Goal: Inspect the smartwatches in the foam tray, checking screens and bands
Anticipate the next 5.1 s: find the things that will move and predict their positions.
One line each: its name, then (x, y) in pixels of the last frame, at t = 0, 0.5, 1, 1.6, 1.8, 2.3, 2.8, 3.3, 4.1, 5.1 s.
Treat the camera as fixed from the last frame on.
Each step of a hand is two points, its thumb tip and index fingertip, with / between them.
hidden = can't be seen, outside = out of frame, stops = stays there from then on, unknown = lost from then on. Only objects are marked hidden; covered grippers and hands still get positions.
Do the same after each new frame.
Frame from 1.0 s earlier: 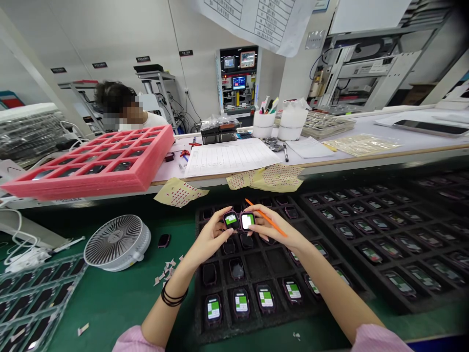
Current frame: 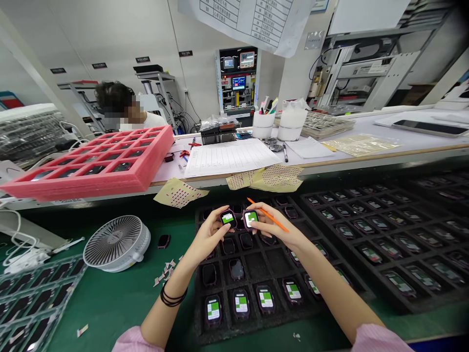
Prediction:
orange stick tool: (268, 215) (271, 213) (268, 214) (261, 222) (257, 231) (261, 232) (259, 232) (288, 220) (293, 242) (289, 241)
purple smartwatch: (228, 219) (228, 219) (227, 220) (237, 230) (234, 233) (238, 241) (240, 240) (235, 234) stops
purple smartwatch: (251, 219) (258, 220) (253, 218) (248, 231) (243, 234) (245, 239) (247, 237) (243, 232) stops
left hand: (231, 224)/(229, 207) (231, 224)/(229, 207) (233, 227)/(228, 207) (242, 241)/(241, 219) (236, 240)/(242, 221) (242, 246)/(248, 224) (242, 247)/(249, 225) (238, 242)/(241, 220) stops
right hand: (250, 224)/(248, 212) (252, 213)/(253, 213) (250, 226)/(250, 212) (245, 223)/(239, 218) (241, 231)/(235, 216) (246, 243)/(235, 228) (243, 246)/(234, 226) (290, 209)/(262, 213) (284, 227)/(262, 244) (277, 228)/(258, 246)

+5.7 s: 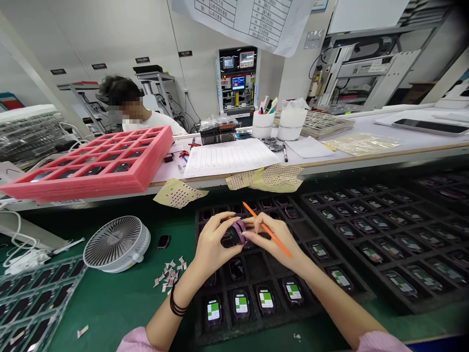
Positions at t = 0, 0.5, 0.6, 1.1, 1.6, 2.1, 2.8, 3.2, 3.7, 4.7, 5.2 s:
orange stick tool: (267, 230) (264, 228) (264, 228) (270, 227) (276, 227) (294, 254) (331, 244) (324, 243) (307, 238) (269, 229) (273, 229)
purple smartwatch: (237, 232) (239, 230) (239, 230) (223, 220) (230, 226) (255, 268) hidden hidden (255, 266) stops
purple smartwatch: (243, 230) (249, 230) (248, 230) (248, 228) (255, 227) (279, 261) hidden hidden (278, 260) stops
purple smartwatch: (298, 255) (298, 255) (298, 255) (298, 255) (298, 255) (298, 255) (298, 255) (301, 254) (263, 232) (235, 234) (237, 239)
purple smartwatch: (319, 250) (319, 250) (319, 250) (319, 250) (319, 250) (319, 250) (319, 250) (319, 250) (311, 235) (255, 232) (259, 236)
left hand: (237, 239)/(241, 220) (247, 242)/(240, 217) (247, 242)/(240, 218) (232, 227)/(220, 209) (240, 235)/(230, 219) (263, 275)/(255, 260) (303, 266)/(294, 250) (303, 268)/(298, 249) (270, 242)/(262, 227) (238, 236)/(234, 224) (237, 235)/(237, 228)
right hand: (247, 235)/(258, 237) (244, 231)/(261, 232) (244, 231)/(261, 232) (252, 225)/(265, 231) (257, 225)/(272, 233) (280, 251)/(290, 256) (319, 241)/(319, 244) (314, 239)/(311, 241) (309, 226)/(301, 225) (256, 235)/(253, 223) (260, 229)/(256, 228)

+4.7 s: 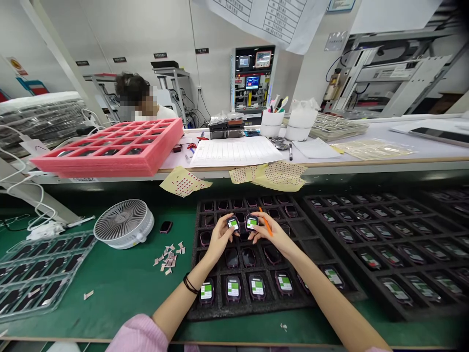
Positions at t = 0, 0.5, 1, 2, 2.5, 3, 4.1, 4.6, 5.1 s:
right hand: (253, 226)/(252, 215) (258, 221)/(254, 220) (256, 226)/(252, 218) (258, 222)/(254, 218) (254, 228)/(253, 216) (255, 225)/(254, 216) (256, 226)/(255, 218) (260, 219)/(256, 220) (254, 229)/(254, 216)

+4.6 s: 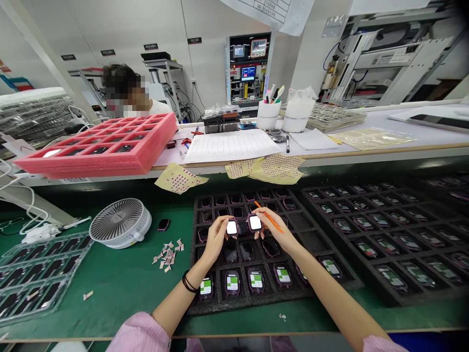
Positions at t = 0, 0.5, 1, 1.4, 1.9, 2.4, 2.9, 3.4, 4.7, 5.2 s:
left hand: (229, 219)/(233, 218) (236, 225)/(230, 212) stops
right hand: (257, 214)/(253, 215) (251, 225)/(251, 212) (254, 219)/(252, 214) (257, 214)/(254, 215) (258, 214)/(255, 214) (258, 214)/(254, 215) (255, 217)/(253, 211) (255, 218)/(253, 213) (255, 216)/(256, 216) (253, 221)/(252, 209)

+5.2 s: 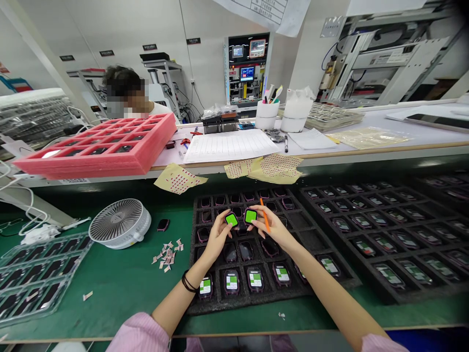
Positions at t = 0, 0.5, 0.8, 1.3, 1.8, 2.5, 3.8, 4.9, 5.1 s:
orange stick tool: (265, 215) (265, 215) (260, 220) (263, 218) (257, 224) (256, 231) (274, 231) (276, 232) (272, 234)
purple smartwatch: (232, 220) (235, 223) (234, 223) (235, 222) (241, 232) (240, 235) (236, 229) stops
purple smartwatch: (251, 216) (251, 219) (249, 226) (251, 223) (250, 231) (246, 234) (241, 228) stops
left hand: (233, 223)/(231, 211) (242, 232)/(235, 213) (241, 232)/(234, 212) (240, 230)/(234, 210) (246, 240)/(244, 223) (247, 242)/(245, 225) (241, 238)/(239, 218) stops
right hand: (252, 221)/(251, 209) (253, 216)/(249, 212) (248, 222)/(245, 217) (251, 217)/(248, 214) (245, 224)/(240, 222) (244, 236)/(236, 227) (271, 220)/(253, 234) (274, 221)/(255, 236) (268, 223)/(252, 237)

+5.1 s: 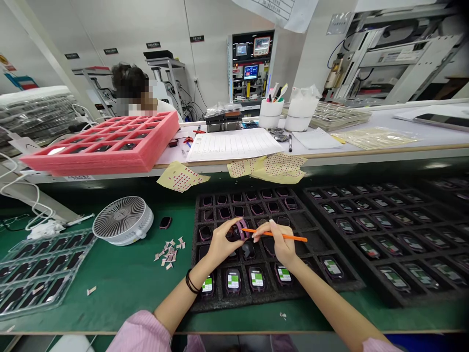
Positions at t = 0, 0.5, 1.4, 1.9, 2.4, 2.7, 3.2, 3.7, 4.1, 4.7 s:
orange stick tool: (275, 234) (272, 234) (262, 224) (264, 222) (302, 223) (335, 237) (302, 254) (316, 241) (246, 280) (239, 278)
purple smartwatch: (240, 230) (239, 229) (243, 227) (237, 222) (249, 226) (297, 243) (295, 245) stops
purple smartwatch: (245, 228) (244, 227) (252, 227) (251, 223) (285, 221) (324, 240) (316, 241) stops
left hand: (243, 238)/(243, 219) (240, 238)/(243, 220) (250, 239)/(242, 217) (242, 231)/(234, 214) (252, 235)/(247, 219) (298, 253)/(294, 237) (235, 261)/(231, 259) (196, 287)/(198, 284) (201, 294)/(207, 278) (201, 296)/(209, 280)
right hand: (271, 222)/(254, 237) (268, 224)/(252, 238) (247, 229)/(262, 229) (253, 221)/(263, 227) (293, 217)/(305, 226) (317, 229)/(331, 239) (289, 247)/(295, 258) (303, 240)/(312, 247) (236, 281)/(243, 291) (230, 280)/(229, 281)

